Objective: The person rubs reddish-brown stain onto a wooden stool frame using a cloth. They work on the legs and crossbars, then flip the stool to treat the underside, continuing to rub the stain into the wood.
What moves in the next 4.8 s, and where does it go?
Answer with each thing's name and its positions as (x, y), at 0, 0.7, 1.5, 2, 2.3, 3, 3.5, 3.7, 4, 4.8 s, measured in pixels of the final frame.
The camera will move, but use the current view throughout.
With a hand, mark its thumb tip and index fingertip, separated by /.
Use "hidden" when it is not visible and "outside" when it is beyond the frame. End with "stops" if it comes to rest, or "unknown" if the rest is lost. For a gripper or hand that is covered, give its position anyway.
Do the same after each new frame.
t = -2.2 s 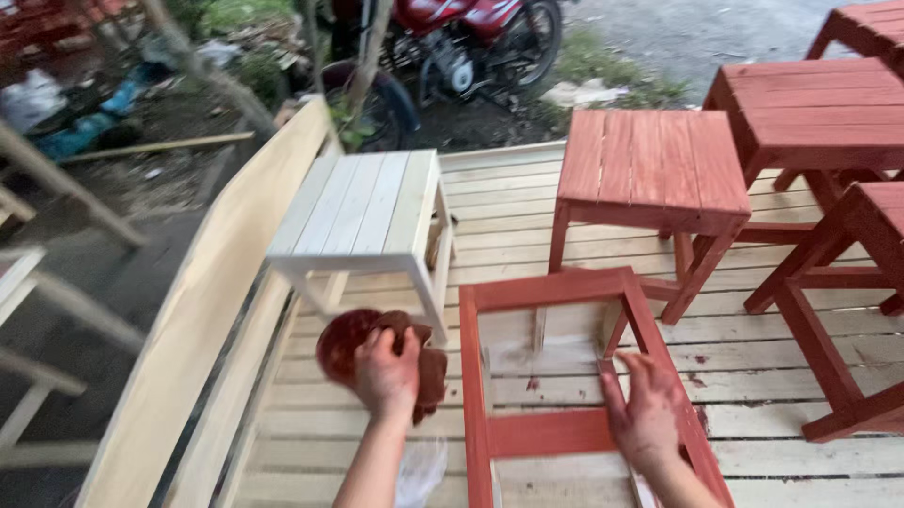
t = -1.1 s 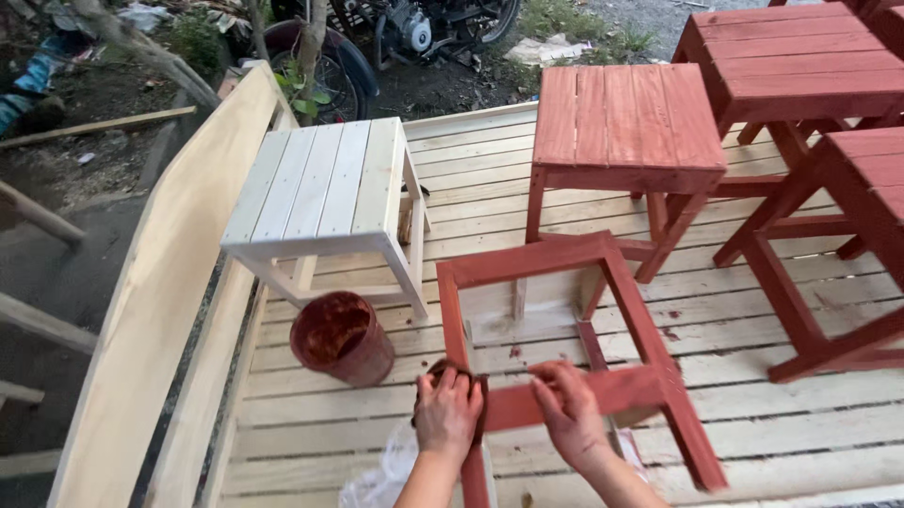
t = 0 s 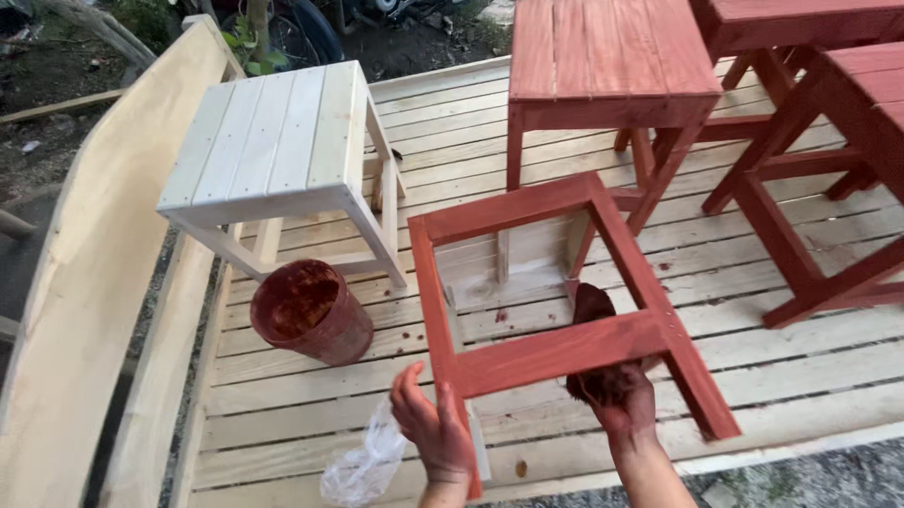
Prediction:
brown staining cloth: (600, 353) (627, 352) (627, 352) (576, 423) (595, 427) (600, 388) (594, 427) (556, 434) (510, 424) (520, 419)
left hand: (446, 385)/(420, 366) (462, 389)/(431, 365) (467, 389)/(433, 363) (470, 384)/(438, 357) (570, 444)/(566, 392) (565, 391)/(564, 363) (567, 425)/(562, 387) (452, 368)/(431, 355) (456, 376)/(437, 362) (478, 385)/(444, 362)
right hand: (620, 343)/(610, 330) (658, 335)/(634, 321) (653, 346)/(632, 326) (584, 409)/(587, 397) (607, 412)/(614, 395) (662, 390)/(653, 374) (610, 407)/(565, 388) (616, 420)/(562, 391) (555, 395)/(504, 366) (535, 443)/(510, 381)

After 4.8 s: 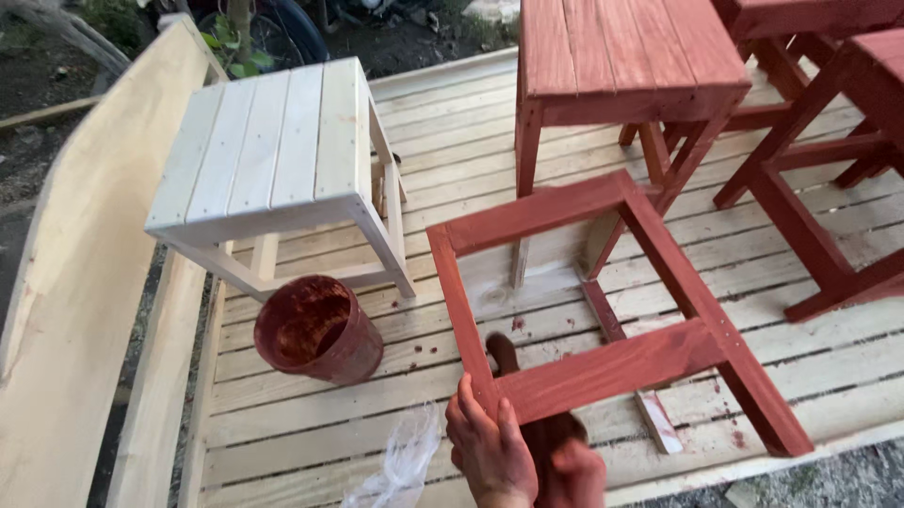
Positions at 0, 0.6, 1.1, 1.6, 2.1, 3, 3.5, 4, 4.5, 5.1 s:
brown staining cloth: (548, 435) (549, 442) (549, 439) (534, 418) (653, 385) (657, 402) (657, 396) (640, 367) (601, 402) (655, 364)
left hand: (501, 401)/(462, 377) (495, 391)/(454, 372) (495, 393)/(454, 373) (488, 390)/(448, 372) (481, 394)/(440, 376) (476, 392)/(431, 375) (473, 393)/(431, 377) (477, 391)/(430, 373) (479, 389)/(434, 372) (486, 386)/(440, 367)
right hand: (567, 460)/(533, 393) (578, 439)/(537, 397) (557, 441)/(520, 402) (535, 440)/(509, 404) (683, 405)/(663, 356) (686, 387)/(661, 359) (691, 377)/(668, 346) (680, 374)/(660, 332) (595, 398)/(588, 378) (684, 374)/(669, 331)

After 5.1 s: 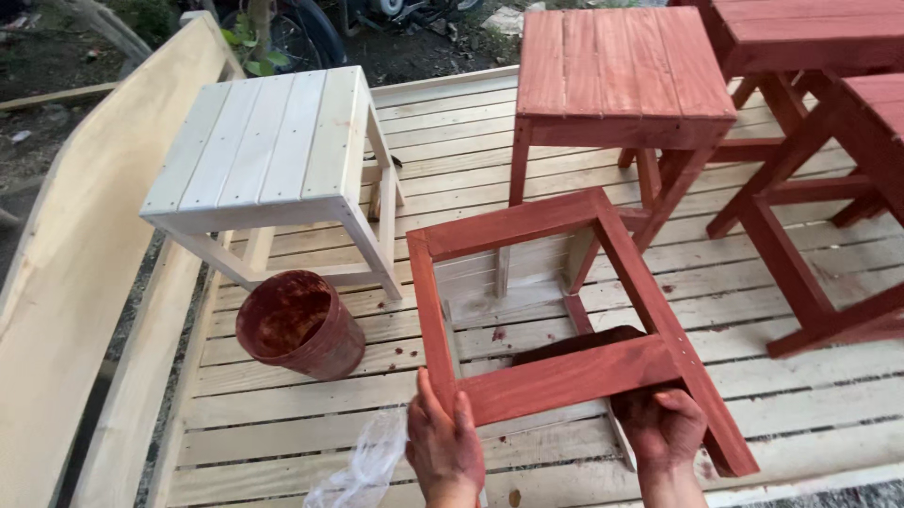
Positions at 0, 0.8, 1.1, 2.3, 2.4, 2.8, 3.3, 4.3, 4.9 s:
brown staining cloth: (633, 388) (511, 439) (511, 436) (654, 430) (651, 423) (644, 424) (642, 413) (626, 391) (501, 448)
right hand: (660, 401)/(649, 356) (520, 449)/(490, 393) (519, 459)/(502, 391) (675, 462)/(672, 392) (665, 438)/(665, 380) (660, 446)/(661, 380) (664, 423)/(651, 373) (658, 397)/(649, 350) (511, 468)/(479, 402)

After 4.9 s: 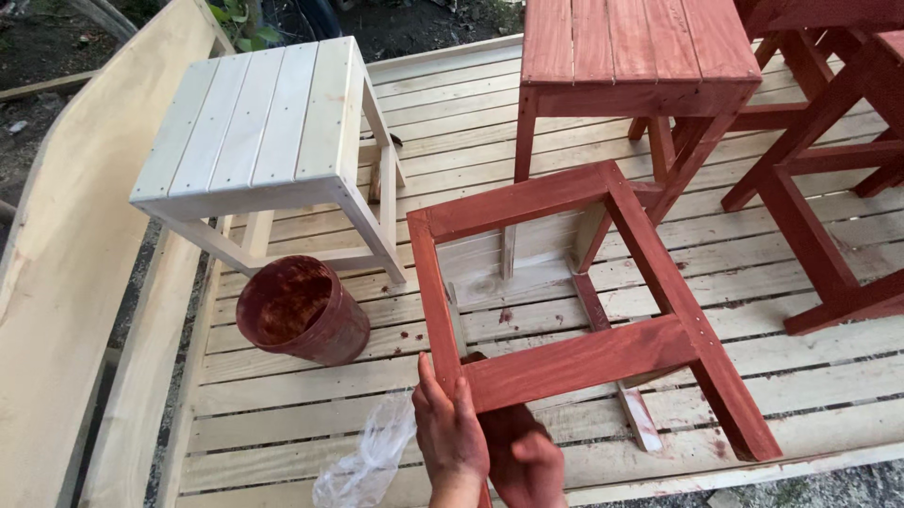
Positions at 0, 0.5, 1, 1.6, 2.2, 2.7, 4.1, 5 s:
brown staining cloth: (508, 430) (522, 434) (521, 428) (534, 426) (545, 417) (664, 334) (663, 346) (587, 361)
right hand: (519, 450)/(485, 384) (525, 456)/(493, 395) (523, 442)/(496, 390) (549, 422)/(523, 369) (497, 428)/(495, 376) (631, 335)/(640, 331) (590, 328)/(649, 335) (455, 393)/(481, 389)

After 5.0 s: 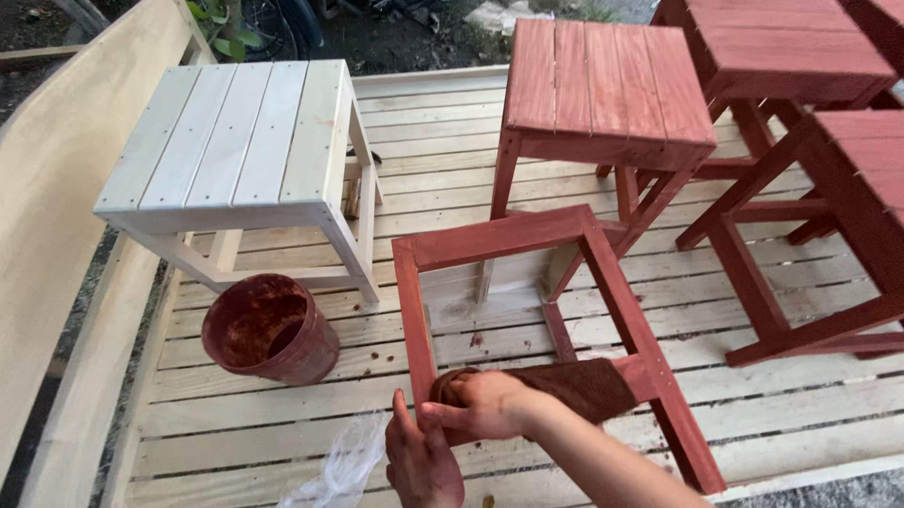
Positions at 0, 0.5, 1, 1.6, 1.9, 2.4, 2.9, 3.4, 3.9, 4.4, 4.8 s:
partly stained wooden stool: (525, 350) (531, 349) (532, 342) (529, 350) (531, 347) (527, 362) stops
brown staining cloth: (551, 391) (562, 395) (500, 418) (505, 398) (505, 416) outside outside outside (624, 377) (471, 404) (641, 382)
left hand: (422, 409)/(394, 394) (426, 407)/(394, 389) (377, 419)/(392, 395) (386, 398)/(429, 374) (388, 387)/(413, 372) (440, 439)/(445, 423) (564, 488)/(654, 502) (644, 501)/(618, 480) (404, 387)/(406, 388) (393, 384)/(413, 392) (393, 389)/(411, 396)
right hand: (427, 420)/(450, 414) (442, 397)/(458, 400) outside/(442, 484) (420, 420)/(443, 373) outside/(463, 463) (591, 494)/(566, 475) (695, 487)/(643, 463) (604, 476)/(598, 452) (602, 353)/(626, 332) (455, 438)/(473, 416) (634, 360)/(662, 347)

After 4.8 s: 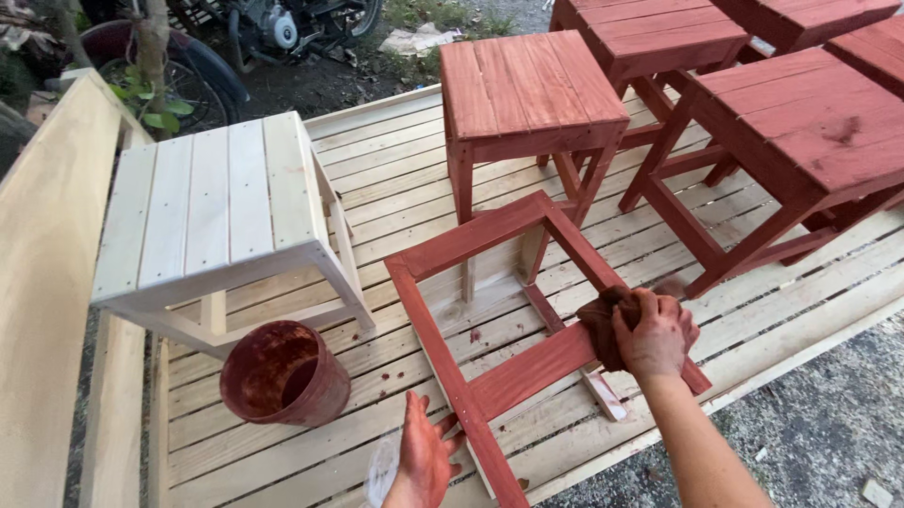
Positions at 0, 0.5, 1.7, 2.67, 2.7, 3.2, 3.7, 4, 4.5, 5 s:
partly stained wooden stool: (520, 333) (525, 326) (522, 335) (523, 325) (523, 324) (533, 317) (579, 320) (593, 324) (582, 318) (575, 317)
brown staining cloth: (616, 322) (493, 398) (582, 338) (592, 406) (601, 406) (814, 375) (869, 363) (873, 375) (711, 308) (654, 241)
left hand: (407, 391)/(422, 399) (408, 386)/(425, 389) (404, 386)/(433, 394) (431, 364)/(455, 354) (428, 362)/(453, 352) (491, 346)/(472, 318) (657, 339)/(631, 297) (684, 346)/(659, 301) (616, 320)/(582, 316) (626, 333)/(584, 298)
right hand: (605, 305)/(624, 288) (498, 431)/(506, 379) (577, 339)/(577, 304) (606, 388)/(602, 371) (616, 389)/(611, 373) (881, 346)/(821, 314) outside/(883, 321) outside/(886, 334) (709, 330)/(717, 290) (639, 259)/(654, 231)

